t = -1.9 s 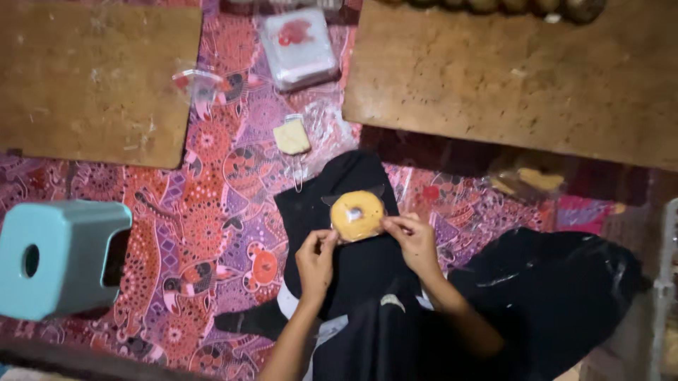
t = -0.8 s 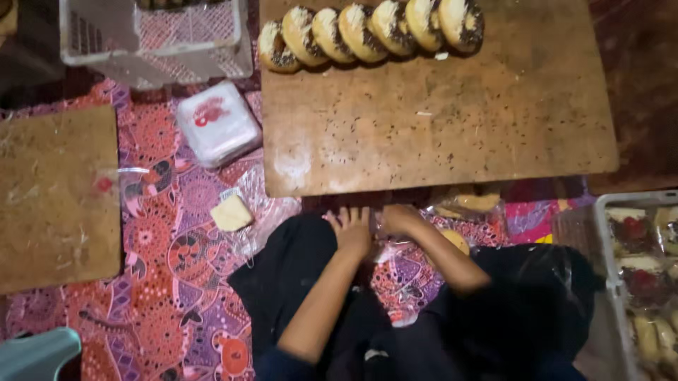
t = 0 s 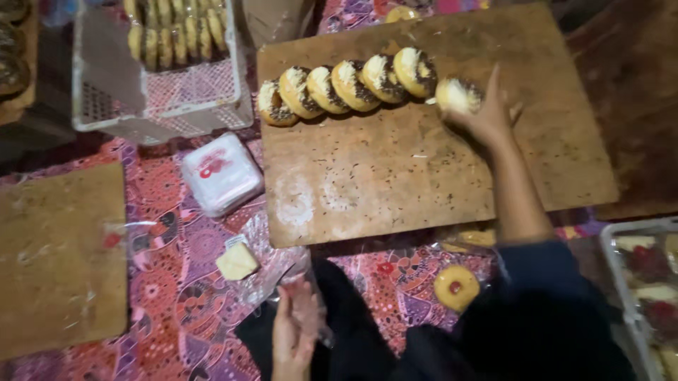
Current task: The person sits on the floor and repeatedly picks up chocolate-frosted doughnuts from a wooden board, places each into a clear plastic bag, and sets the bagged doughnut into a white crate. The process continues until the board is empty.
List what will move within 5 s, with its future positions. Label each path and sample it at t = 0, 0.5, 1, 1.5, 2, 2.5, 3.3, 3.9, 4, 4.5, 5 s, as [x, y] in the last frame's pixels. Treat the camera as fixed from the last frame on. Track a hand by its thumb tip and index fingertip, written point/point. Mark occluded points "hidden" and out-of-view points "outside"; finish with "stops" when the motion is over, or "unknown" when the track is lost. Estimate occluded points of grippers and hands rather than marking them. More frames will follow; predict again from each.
chocolate sprinkle doughnut: [459, 98] [461, 209] [511, 345] [526, 364] [446, 300] outside outside [347, 350] [393, 333] [462, 283] [462, 283]
clear plastic bag with red logo: [301, 296] [358, 274] [406, 310] [496, 358] [449, 304] outside outside [347, 350] [393, 334] [462, 283] [462, 283]
left hand: [279, 293]/[290, 286] [330, 261]/[353, 243] [413, 312]/[403, 278] [480, 350]/[486, 311] [450, 301]/[474, 302] outside [323, 376]/[333, 369] [327, 380]/[325, 364] [361, 380]/[354, 355] [368, 251]/[367, 231] [387, 283]/[367, 255]
right hand: [445, 125]/[503, 73] [446, 239]/[521, 178] [488, 371]/[635, 332] outside/[671, 369] [498, 380]/[575, 360] outside [389, 334]/[373, 330] [377, 340]/[376, 313] [407, 332]/[406, 301] [382, 258]/[386, 245] [373, 262]/[374, 246]

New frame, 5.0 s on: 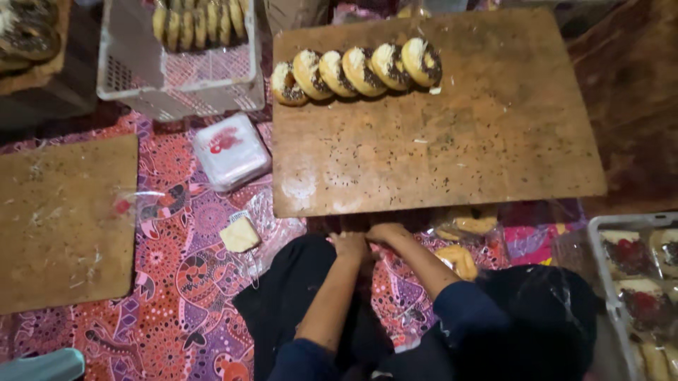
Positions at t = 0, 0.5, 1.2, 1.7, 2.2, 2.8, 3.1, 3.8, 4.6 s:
chocolate sprinkle doughnut: [391, 67] [391, 67] [391, 67] [421, 250] [437, 253] [448, 290] [469, 377] [383, 352] [362, 351]
clear plastic bag with red logo: hidden [322, 254] [296, 255] [326, 223] [432, 275] [459, 319] outside [379, 376] [365, 361]
left hand: [380, 256]/[363, 230] [289, 246]/[311, 237] [259, 255]/[278, 237] [287, 239]/[303, 205] [417, 276]/[422, 250] [441, 316]/[414, 280] [458, 368]/[462, 351] [346, 336]/[360, 324] [330, 372]/[341, 359]
right hand: [368, 237]/[371, 223] [369, 264]/[358, 239] [450, 188]/[503, 135] [413, 286]/[499, 204] [437, 321]/[548, 265] [473, 305]/[470, 288] outside/[471, 358] [391, 329]/[381, 320] [401, 368]/[380, 342]

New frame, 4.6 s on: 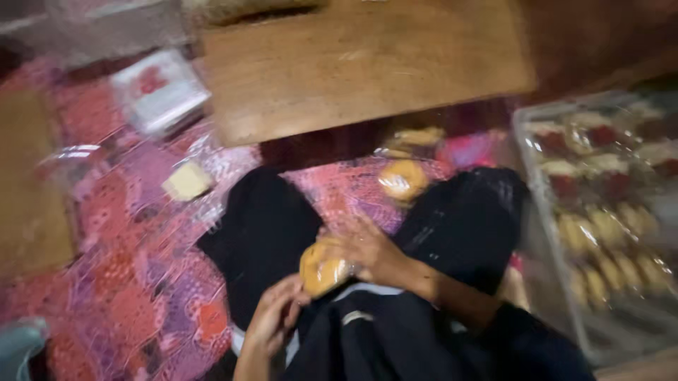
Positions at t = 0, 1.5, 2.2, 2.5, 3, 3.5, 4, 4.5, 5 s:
bagged doughnut: hidden hidden hidden hidden hidden hidden hidden [403, 188] [517, 253]
chocolate sprinkle doughnut: [403, 179] [403, 179] [403, 179] [403, 179] [403, 179] [403, 179] [406, 176] [387, 181] [507, 247]
chocolate sprinkle doughnut: [325, 267] [377, 160] [357, 244] [409, 252] [602, 213] [626, 215] [638, 228] stops
clear plastic bag with red logo: [403, 179] [403, 179] [403, 179] [403, 179] [403, 179] [403, 179] [406, 176] [387, 181] [507, 247]
clear plastic bag with red logo: [325, 267] [380, 159] [359, 245] [412, 254] [604, 213] [628, 215] [638, 228] stops
bagged doughnut: [420, 138] [402, 144] [386, 236] [440, 257] [618, 229] [663, 228] outside outside outside
bagged doughnut: [397, 149] hidden [410, 226] [468, 262] [635, 243] [628, 259] [621, 274] [614, 289] [614, 289]
left hand: [295, 284]/[305, 274] [355, 162]/[376, 154] [347, 233]/[391, 219] [410, 266]/[452, 274] [455, 257]/[494, 282] [380, 224]/[397, 226] [411, 183]/[410, 163] [402, 189]/[402, 173] [476, 249]/[461, 223]
right hand: [356, 264]/[334, 242] [417, 175]/[425, 158] [486, 189]/[474, 176] [499, 273]/[489, 204] [669, 257]/[652, 238] [609, 224]/[662, 233] outside [568, 244]/[580, 232] [559, 259]/[538, 241]

